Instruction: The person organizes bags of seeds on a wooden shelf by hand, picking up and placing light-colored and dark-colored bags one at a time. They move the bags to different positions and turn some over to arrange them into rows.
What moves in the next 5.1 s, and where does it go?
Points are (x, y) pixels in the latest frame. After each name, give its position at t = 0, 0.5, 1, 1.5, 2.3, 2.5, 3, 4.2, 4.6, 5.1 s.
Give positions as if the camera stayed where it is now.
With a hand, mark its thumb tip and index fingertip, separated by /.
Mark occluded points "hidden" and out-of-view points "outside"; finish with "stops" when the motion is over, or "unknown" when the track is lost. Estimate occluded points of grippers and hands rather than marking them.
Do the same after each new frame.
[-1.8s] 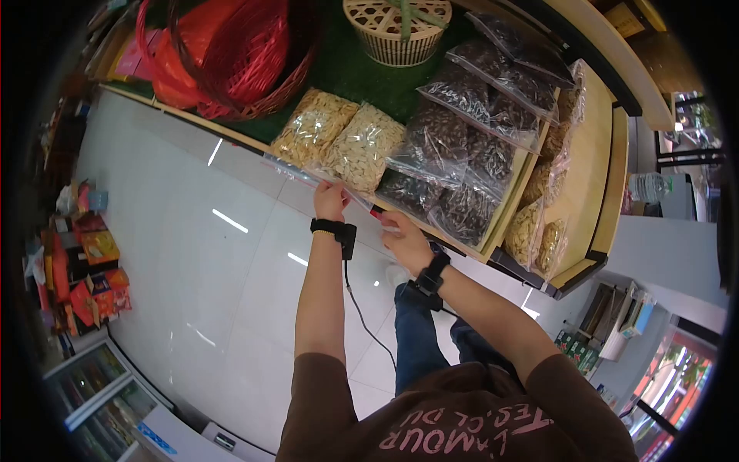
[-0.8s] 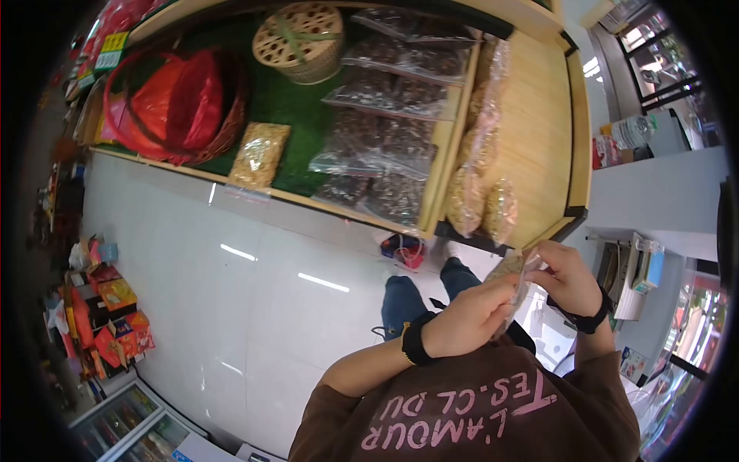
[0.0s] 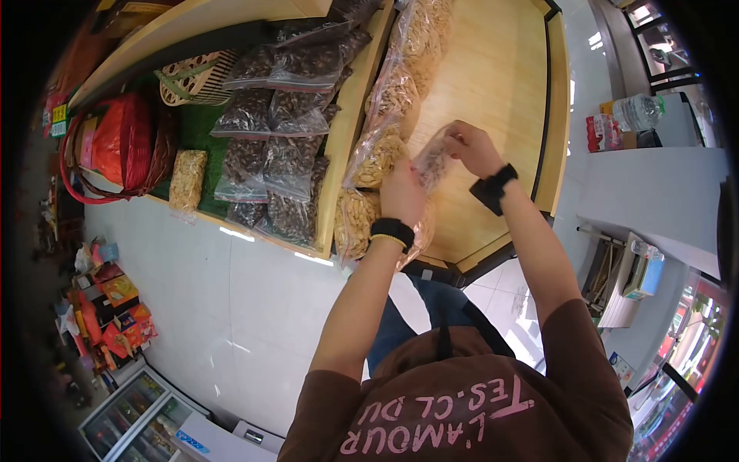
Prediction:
clear bag of yellowish seeds: (188, 180) (188, 180) (188, 180) (188, 180) (175, 189) (159, 207) (303, 313) (502, 121) (432, 100) (429, 95)
left hand: (415, 173)/(412, 171) (398, 169)/(395, 167) (384, 179)/(376, 177) (194, 215)/(192, 212) (152, 212)/(153, 214) (134, 226)/(136, 227) (289, 365)/(285, 361) (513, 157)/(516, 161) (431, 130)/(439, 129) (459, 186)/(461, 181)
right hand: (446, 141)/(448, 140) (424, 133)/(427, 120) (421, 167)/(425, 157) (251, 289)/(253, 282) (187, 211)/(195, 209) (171, 209)/(176, 205) (357, 349)/(351, 316) (528, 105)/(520, 103) (449, 79)/(444, 83) (433, 114)/(437, 87)

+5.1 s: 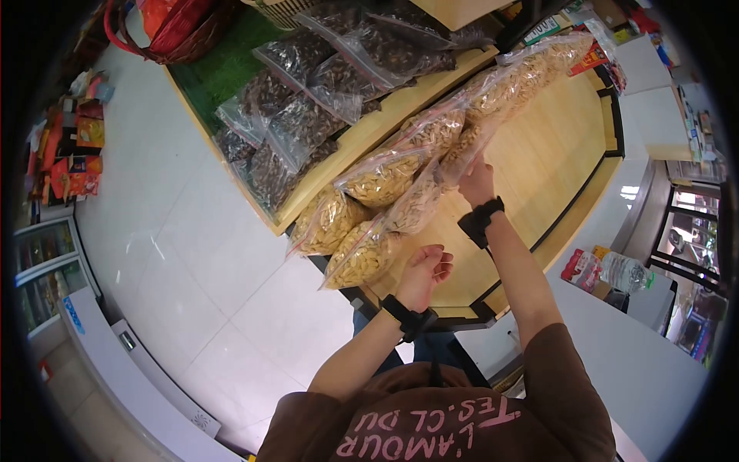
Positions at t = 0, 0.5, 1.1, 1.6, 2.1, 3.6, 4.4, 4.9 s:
clear bag of dark seeds: (445, 25) (445, 25) (445, 25) (445, 25) (445, 25) (452, 52) (496, 153) (488, 138)
left hand: (438, 252)/(442, 248) (435, 269)/(440, 264) (431, 300)/(435, 293) (543, 319)/(543, 313) (511, 315)/(513, 308) (457, 93)/(492, 52) (525, 162)/(526, 153) (528, 143)/(513, 139)
right hand: (457, 171)/(477, 150) (441, 190)/(450, 173) (487, 261)/(485, 241) (581, 284)/(575, 270) (549, 208)/(541, 180) (563, 82)/(555, 71) (553, 128)/(548, 131) (522, 131)/(520, 106)

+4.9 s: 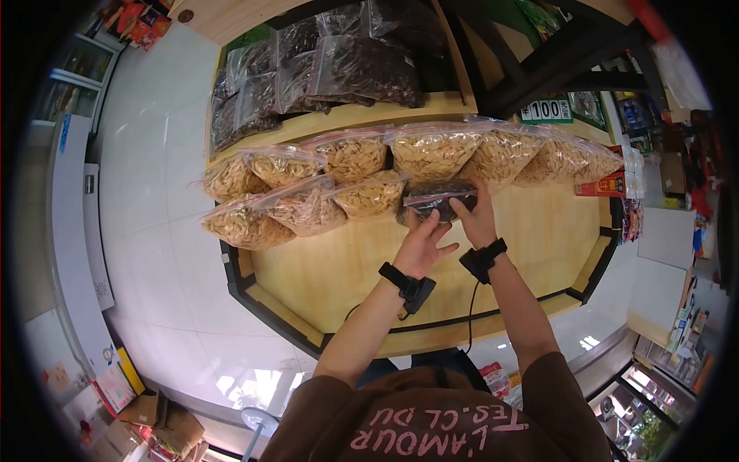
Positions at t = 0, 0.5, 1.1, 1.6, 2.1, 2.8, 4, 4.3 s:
clear bag of dark seeds: (365, 72) (365, 72) (373, 71) (359, 91) (533, 233) (489, 206) stops
clear bag of dark seeds: (299, 85) (299, 85) (299, 85) (299, 85) (299, 85) (299, 85) (315, 79) (324, 78)
left hand: (433, 211)/(430, 202) (376, 186)/(377, 177) (285, 89)/(325, 82) (305, 89)/(331, 71) (517, 246)/(508, 217) (489, 245)/(481, 220) (254, 125)/(276, 124) (251, 124)/(277, 124)
right hand: (451, 202)/(470, 178) (440, 175)/(451, 138) (346, 90)/(343, 69) (409, 79)/(388, 65) (585, 226)/(575, 222) (502, 220)/(513, 212) (304, 111)/(306, 80) (304, 103)/(299, 77)

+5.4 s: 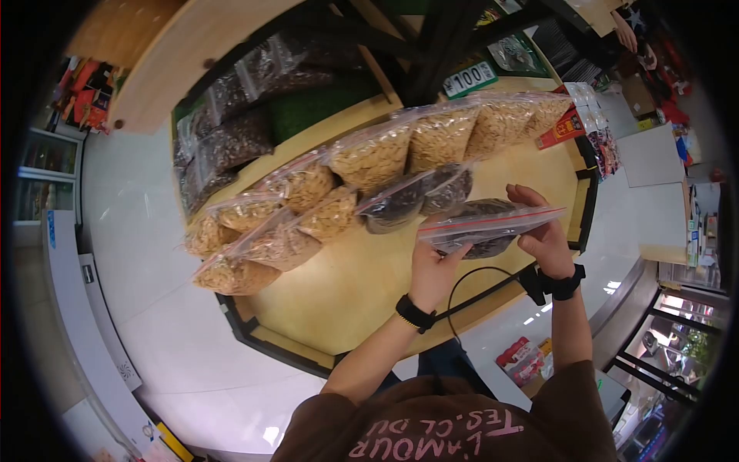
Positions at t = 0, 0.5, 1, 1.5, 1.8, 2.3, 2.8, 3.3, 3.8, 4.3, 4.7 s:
clear bag of dark seeds: (483, 228) (507, 180) (488, 169) stops
clear bag of dark seeds: (323, 52) (323, 52) (323, 52) (323, 52) (323, 52) hidden hidden hidden (278, 108) (419, 267) (517, 294)
left hand: (470, 248)/(453, 222) (503, 195)/(484, 175) (502, 196)/(484, 167) (476, 212)/(466, 192) (364, 228)/(360, 204) (247, 128)/(255, 121) (272, 70)/(277, 66) (302, 65)/(301, 58) (279, 151)/(277, 151) (469, 329)/(463, 328) (503, 331)/(486, 308)
right hand: (517, 233)/(514, 196) (519, 186)/(517, 171) (491, 181)/(499, 162) (487, 193)/(492, 175) (373, 232)/(364, 211) (284, 123)/(291, 104) (308, 90)/(306, 65) (337, 85)/(338, 72) (314, 123)/(305, 77) (452, 280)/(451, 235) (538, 303)/(542, 276)

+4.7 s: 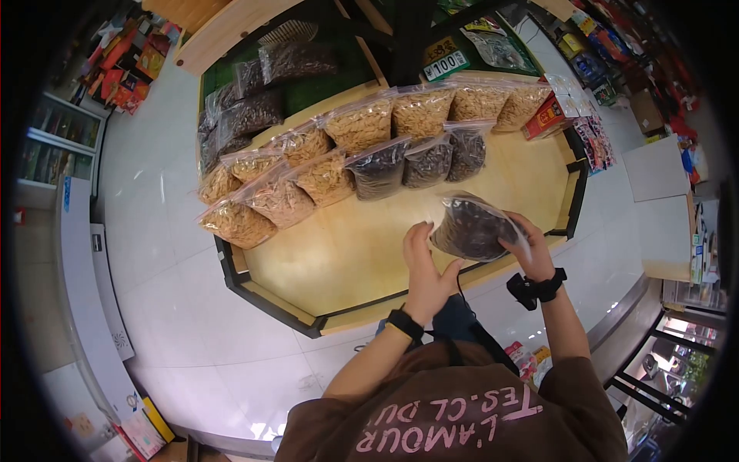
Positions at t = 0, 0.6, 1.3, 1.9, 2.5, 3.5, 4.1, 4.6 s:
clear bag of dark seeds: (473, 228) (524, 147) (503, 138) stops
left hand: (460, 263)/(438, 231) (515, 170)/(502, 151) (514, 164)/(491, 159) (504, 179)/(494, 177) (397, 267)/(395, 258) (298, 265)/(303, 257) (172, 171)/(181, 169) (224, 128)/(227, 134)
right hand: (499, 244)/(501, 216) (538, 142)/(535, 132) (514, 138)/(515, 136) (515, 152)/(517, 148) (402, 257)/(398, 249) (311, 203)/(313, 196) (202, 162)/(213, 159) (216, 133)/(228, 125)

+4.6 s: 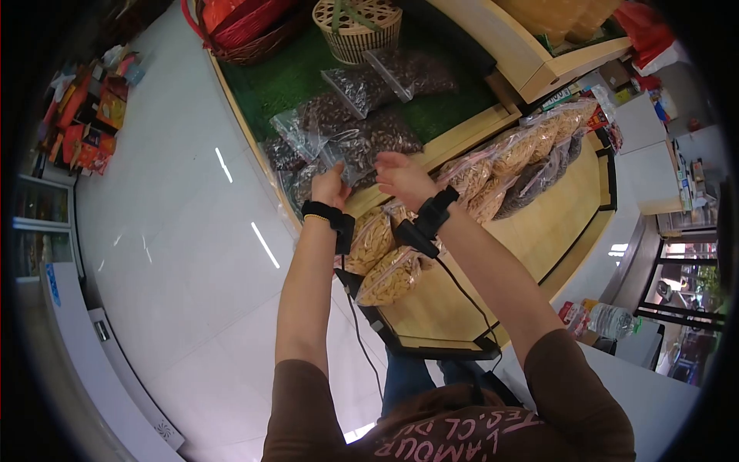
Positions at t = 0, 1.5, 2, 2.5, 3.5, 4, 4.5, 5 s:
clear bag of dark seeds: (372, 144) (586, 382) (633, 335) (622, 280) (599, 144) (590, 138) (590, 147) (590, 147)
left hand: (340, 161)/(342, 169) (600, 401)/(598, 397) (622, 356)/(617, 327) (617, 302)/(606, 284) (593, 159)/(585, 150) (591, 156)/(582, 146) (609, 218)/(603, 213) (583, 338)/(579, 332)
right hand: (377, 171)/(377, 157) (583, 371)/(595, 343) (639, 341)/(639, 319) (627, 297)/(622, 272) (600, 154)/(595, 140) (587, 147)/(585, 137) (607, 201)/(600, 195) (581, 319)/(573, 316)

